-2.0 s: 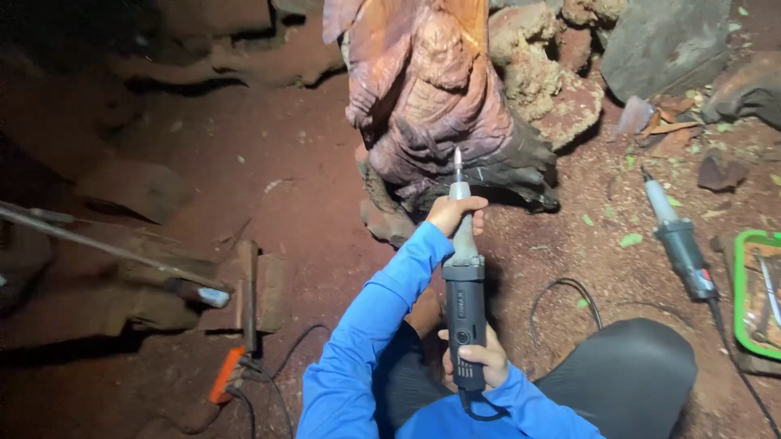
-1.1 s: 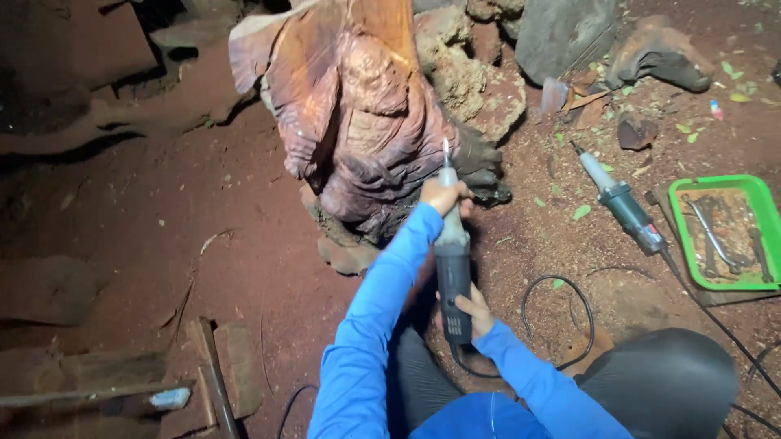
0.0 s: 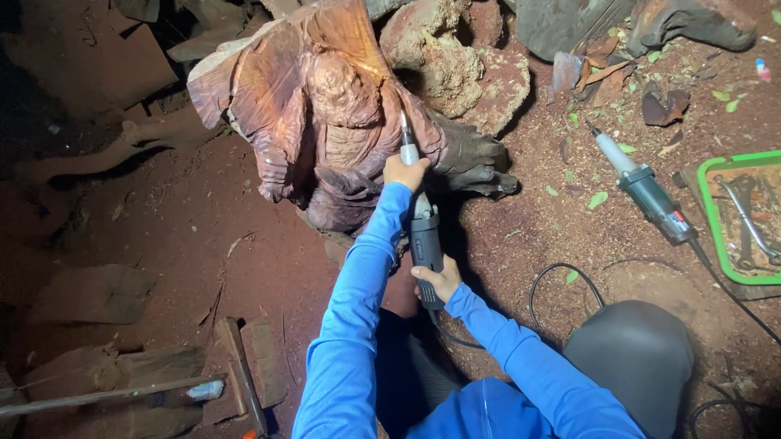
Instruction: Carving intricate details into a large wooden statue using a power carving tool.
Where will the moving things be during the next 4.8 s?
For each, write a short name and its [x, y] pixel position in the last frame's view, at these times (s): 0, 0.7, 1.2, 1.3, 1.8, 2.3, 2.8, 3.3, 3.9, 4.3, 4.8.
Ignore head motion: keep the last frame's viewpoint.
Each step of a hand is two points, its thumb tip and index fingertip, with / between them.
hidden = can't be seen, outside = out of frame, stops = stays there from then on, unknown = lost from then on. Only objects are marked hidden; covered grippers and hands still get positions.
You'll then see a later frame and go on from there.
black and grey die grinder: [422, 219] [430, 211] [433, 208] [434, 207] [436, 201] [440, 198] [440, 195] [446, 195] [454, 185] [434, 214] [425, 222]
left hand: [431, 163]/[413, 160] [433, 155]/[412, 156] [434, 153]/[414, 154] [432, 149]/[414, 153] [436, 144]/[415, 148] [432, 139]/[419, 145] [438, 136]/[421, 144] [438, 135]/[420, 142] [440, 128]/[421, 138] [434, 157]/[412, 160] [432, 166]/[411, 166]
right hand: [411, 268]/[418, 268] [423, 260]/[430, 259] [427, 256]/[436, 251] [429, 256]/[439, 250] [430, 254]/[438, 251] [434, 250]/[444, 243] [436, 247]/[446, 239] [444, 247]/[455, 242] [455, 240]/[467, 231] [429, 267]/[433, 268] [413, 275]/[418, 275]

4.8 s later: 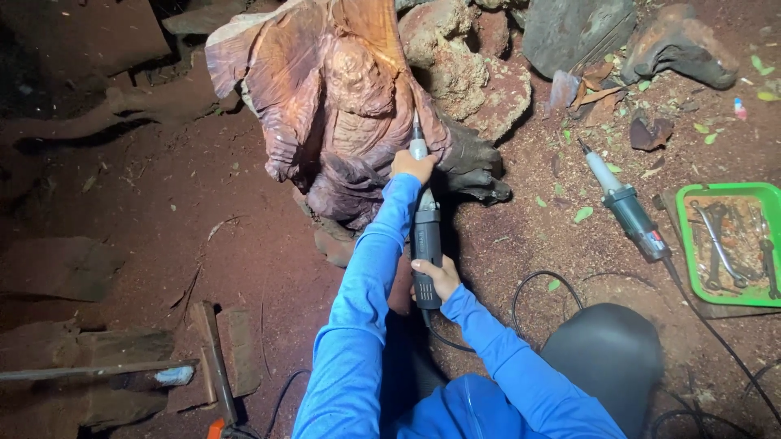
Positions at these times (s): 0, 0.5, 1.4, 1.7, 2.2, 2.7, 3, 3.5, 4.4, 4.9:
black and grey die grinder: [426, 212] [422, 212] [416, 222] [413, 222] [412, 221] [414, 220] [417, 216] [420, 215] [425, 213] [432, 210]
left hand: [437, 158]/[415, 157] [437, 161]/[417, 156] [430, 171]/[413, 163] [429, 172]/[413, 165] [428, 171]/[415, 163] [430, 166]/[409, 162] [433, 161]/[414, 158] [430, 159]/[408, 157] [433, 158]/[411, 159] [437, 155]/[417, 156]
right hand: [411, 262]/[414, 263] [407, 260]/[413, 257] [393, 272]/[398, 268] [389, 273]/[394, 270] [386, 272]/[391, 272] [394, 267]/[403, 270] [401, 262]/[407, 266] [405, 260]/[412, 267] [409, 259]/[416, 261] [418, 262]/[428, 264]

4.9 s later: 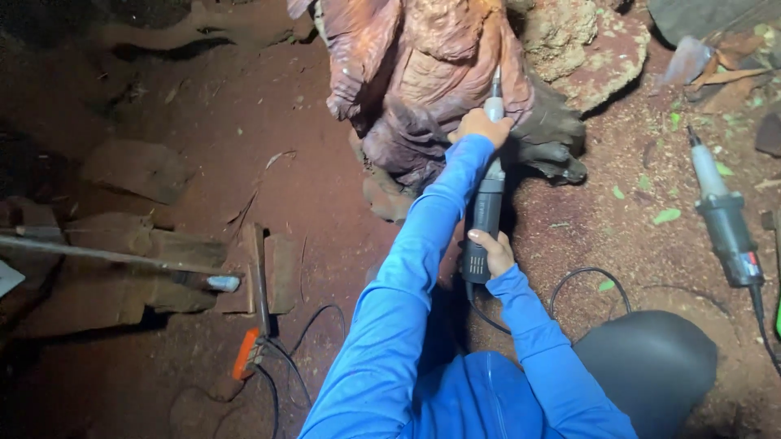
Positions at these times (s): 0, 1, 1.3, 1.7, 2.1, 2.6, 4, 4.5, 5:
black and grey die grinder: [491, 180] [477, 188] [473, 192] [468, 194] [460, 199] [457, 198] [483, 186] [487, 181] [504, 179]
left hand: [512, 119]/[487, 117] [502, 128]/[473, 123] [496, 136]/[470, 129] [494, 140]/[470, 132] [488, 145]/[466, 135] [488, 146]/[467, 134] [507, 129]/[483, 124] [508, 121]/[483, 120] [526, 111]/[502, 110]
right hand: [463, 233]/[473, 237] [454, 232]/[459, 238] [448, 239]/[456, 246] [439, 242]/[448, 250] [428, 245]/[437, 254] [420, 241]/[428, 249] [465, 228]/[466, 239] [470, 224]/[474, 232] [487, 221]/[483, 234]

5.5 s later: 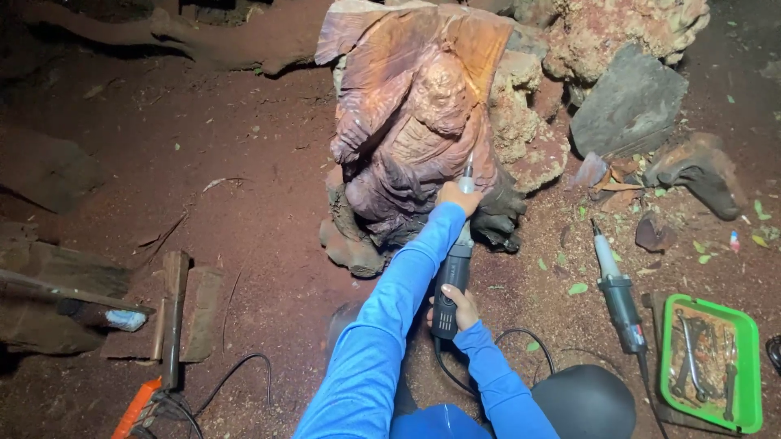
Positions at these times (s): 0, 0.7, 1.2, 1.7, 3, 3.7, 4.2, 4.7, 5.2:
black and grey die grinder: [459, 248] [447, 257] [439, 261] [420, 259] [428, 251] [434, 255] [443, 252] [462, 250] [463, 254]
left hand: [481, 196]/[463, 191] [472, 207]/[451, 200] [461, 215]/[445, 203] [435, 219]/[419, 205] [439, 211]/[430, 206] [451, 214]/[433, 206] [463, 207]/[442, 203] [482, 200]/[460, 197] [485, 204]/[466, 198]
right hand: [441, 288]/[439, 294] [429, 297]/[422, 302] [421, 298]/[415, 306] [406, 295]/[417, 290] [412, 291]/[423, 281] [416, 292]/[426, 286] [423, 289]/[427, 288] [442, 288]/[445, 290] [443, 292]/[446, 295]

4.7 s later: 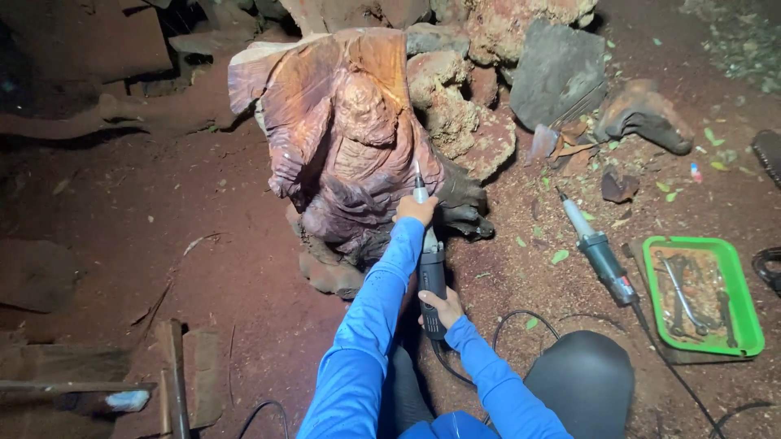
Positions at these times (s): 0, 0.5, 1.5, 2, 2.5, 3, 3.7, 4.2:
left hand: [436, 199]/[417, 201] [437, 203]/[421, 202] [449, 212]/[436, 207] [429, 194]/[420, 191] [433, 186]/[425, 187] [432, 191]/[422, 191] [429, 195]/[417, 196] [421, 198]/[407, 201]
right hand: [419, 292]/[423, 293] [420, 296]/[426, 299] [422, 300]/[428, 302] [419, 287]/[429, 283] [423, 281]/[432, 278] [418, 284]/[423, 286] stops

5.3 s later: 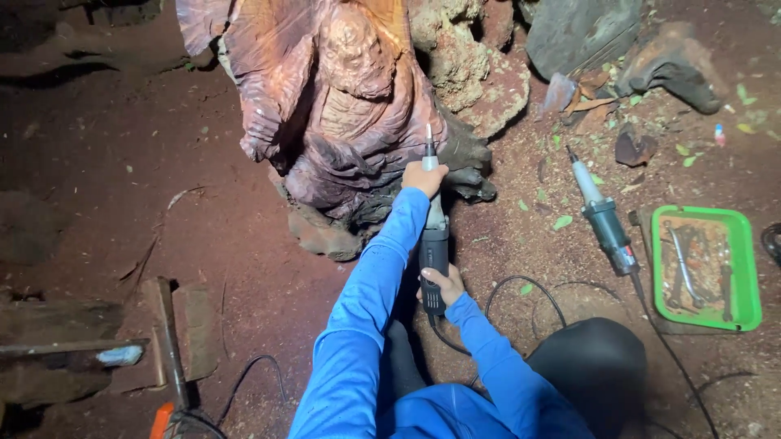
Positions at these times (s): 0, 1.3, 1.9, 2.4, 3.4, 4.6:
black and grey die grinder: [433, 227] [414, 283] [425, 275] [437, 229] stops
left hand: [446, 171]/[434, 169] [431, 231]/[421, 223] [442, 223]/[429, 217] [429, 181]/[425, 172] [429, 177]/[426, 170] [429, 178]/[417, 179]
right hand: [420, 270]/[421, 270] [408, 329]/[394, 322] [411, 313]/[415, 311] [446, 263]/[453, 250] [441, 259]/[446, 243] [430, 267]/[436, 260]

